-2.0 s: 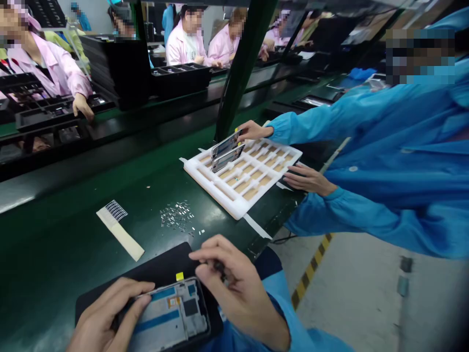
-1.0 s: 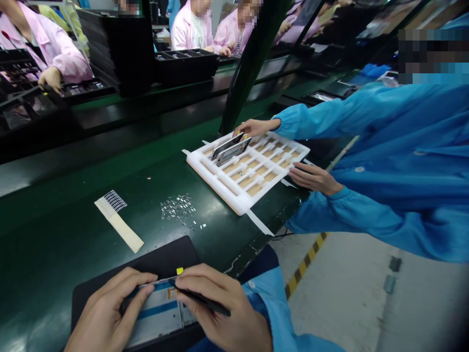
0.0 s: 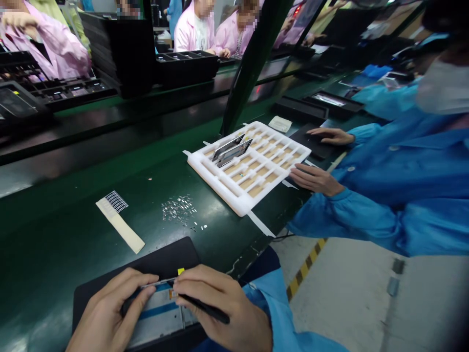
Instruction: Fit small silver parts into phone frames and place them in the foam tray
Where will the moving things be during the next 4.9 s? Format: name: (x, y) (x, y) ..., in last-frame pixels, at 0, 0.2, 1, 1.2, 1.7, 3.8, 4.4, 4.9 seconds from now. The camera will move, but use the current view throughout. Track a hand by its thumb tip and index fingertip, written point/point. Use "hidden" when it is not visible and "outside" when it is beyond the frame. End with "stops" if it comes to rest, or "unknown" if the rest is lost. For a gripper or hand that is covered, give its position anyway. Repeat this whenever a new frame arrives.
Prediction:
phone frame with blue tape strips: (160, 313) (160, 312) (161, 314) (160, 313) (161, 313) (165, 331) (191, 294) (176, 328)
black tweezers: (201, 305) (201, 305) (203, 301) (198, 299) (200, 304) hidden hidden (227, 316)
left hand: (154, 290)/(160, 279) (154, 291)/(161, 278) (153, 295)/(160, 276) (152, 294)/(161, 277) (151, 296)/(158, 279) (141, 282)/(154, 286) (128, 262)/(142, 262) (159, 311)/(166, 296)
right hand: (179, 301)/(165, 292) (180, 302)/(164, 290) (181, 302)/(169, 297) (178, 304)/(168, 292) (181, 301)/(172, 289) (193, 348)/(185, 304) (198, 308)/(204, 308) (204, 328)/(192, 319)

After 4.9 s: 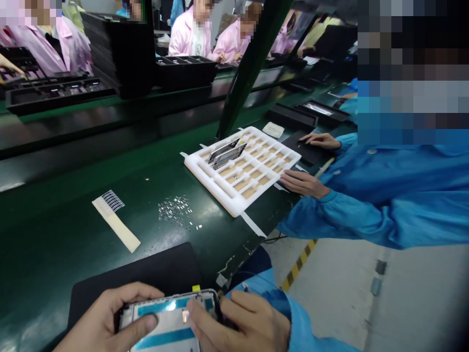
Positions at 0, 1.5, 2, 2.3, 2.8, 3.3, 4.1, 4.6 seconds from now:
phone frame with blue tape strips: (170, 324) (179, 309) (169, 327) (166, 314) (163, 318) stops
black tweezers: (219, 311) (233, 283) (208, 295) (230, 287) (205, 300) (201, 289) (198, 283) (200, 296)
right hand: (196, 323)/(185, 315) (203, 274)/(198, 282) (185, 290)/(179, 292) (231, 277)/(196, 277) (182, 299)/(176, 289) (180, 293)/(174, 287) (180, 289)/(173, 284) (178, 298)/(170, 285)

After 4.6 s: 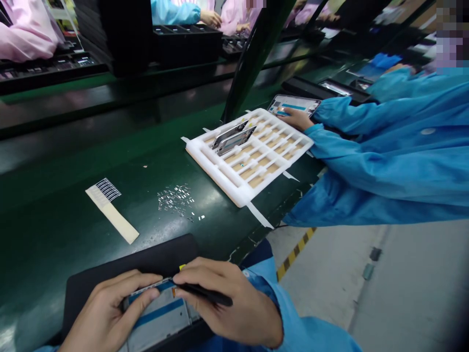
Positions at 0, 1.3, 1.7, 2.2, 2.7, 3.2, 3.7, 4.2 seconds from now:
black tweezers: (202, 292) (198, 294) (203, 303) (210, 282) (214, 294) (207, 301) (227, 277) (200, 313)
left hand: (156, 291)/(168, 277) (157, 289)/(168, 278) (158, 287)/(167, 279) (158, 290)/(168, 277) (156, 290)/(163, 277) (157, 291)/(166, 278) (155, 290)/(161, 276) (155, 291)/(157, 276)
right hand: (179, 294)/(170, 281) (177, 297)/(166, 292) (179, 301)/(168, 295) (186, 287)/(177, 276) (188, 303)/(180, 286) (182, 304)/(174, 289) (202, 282)/(193, 272) (198, 279)/(189, 264)

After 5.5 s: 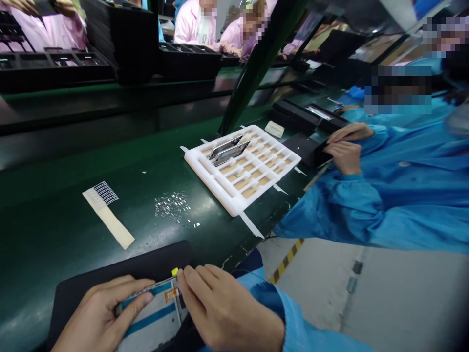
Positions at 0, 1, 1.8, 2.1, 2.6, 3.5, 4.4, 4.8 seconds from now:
black tweezers: hidden hidden hidden hidden (210, 345) (183, 322) (184, 317) (184, 318)
left hand: (154, 294)/(163, 283) (150, 296)/(159, 283) (154, 300)/(154, 293) (152, 300)/(157, 303) (151, 296)/(151, 309) (143, 309)/(147, 320) (147, 302)/(148, 318) (145, 304)/(147, 318)
right hand: (185, 293)/(177, 277) (191, 270)/(181, 258) (181, 297)/(175, 288) (177, 305)/(173, 298) (184, 319)/(177, 295) (166, 304)/(164, 316) stops

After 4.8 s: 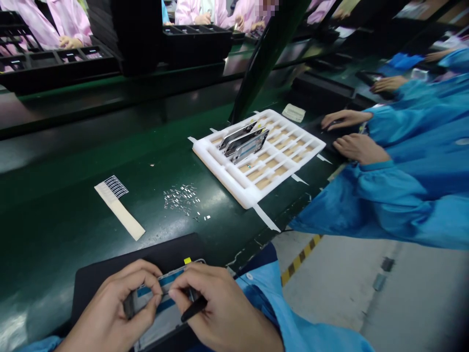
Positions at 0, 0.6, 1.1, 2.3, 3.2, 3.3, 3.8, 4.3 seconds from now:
black tweezers: (194, 308) (194, 306) (194, 306) (198, 293) (193, 292) (194, 291) (205, 277) (186, 268)
right hand: (176, 291)/(173, 303) (177, 292)/(173, 304) (177, 290)/(172, 301) (183, 299)/(176, 306) (182, 302)/(175, 307) (182, 303)/(174, 308) (188, 271)/(177, 267) (180, 277)/(173, 279)

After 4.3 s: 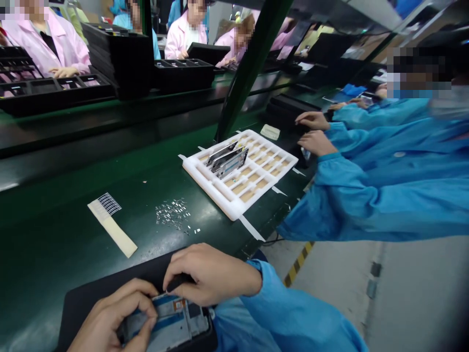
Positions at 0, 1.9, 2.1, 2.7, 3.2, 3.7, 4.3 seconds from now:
phone frame with blue tape strips: (166, 322) (169, 347) (170, 347) (168, 345) (170, 335) stops
black tweezers: (178, 283) (193, 312) (195, 311) (205, 267) (211, 300) (207, 300) (206, 299)
right hand: (172, 293)/(165, 296) (188, 310)/(165, 328) (187, 311)/(165, 329) (180, 269)/(174, 282) (184, 308)/(180, 299) (183, 306)/(180, 301) (181, 306)/(179, 301)

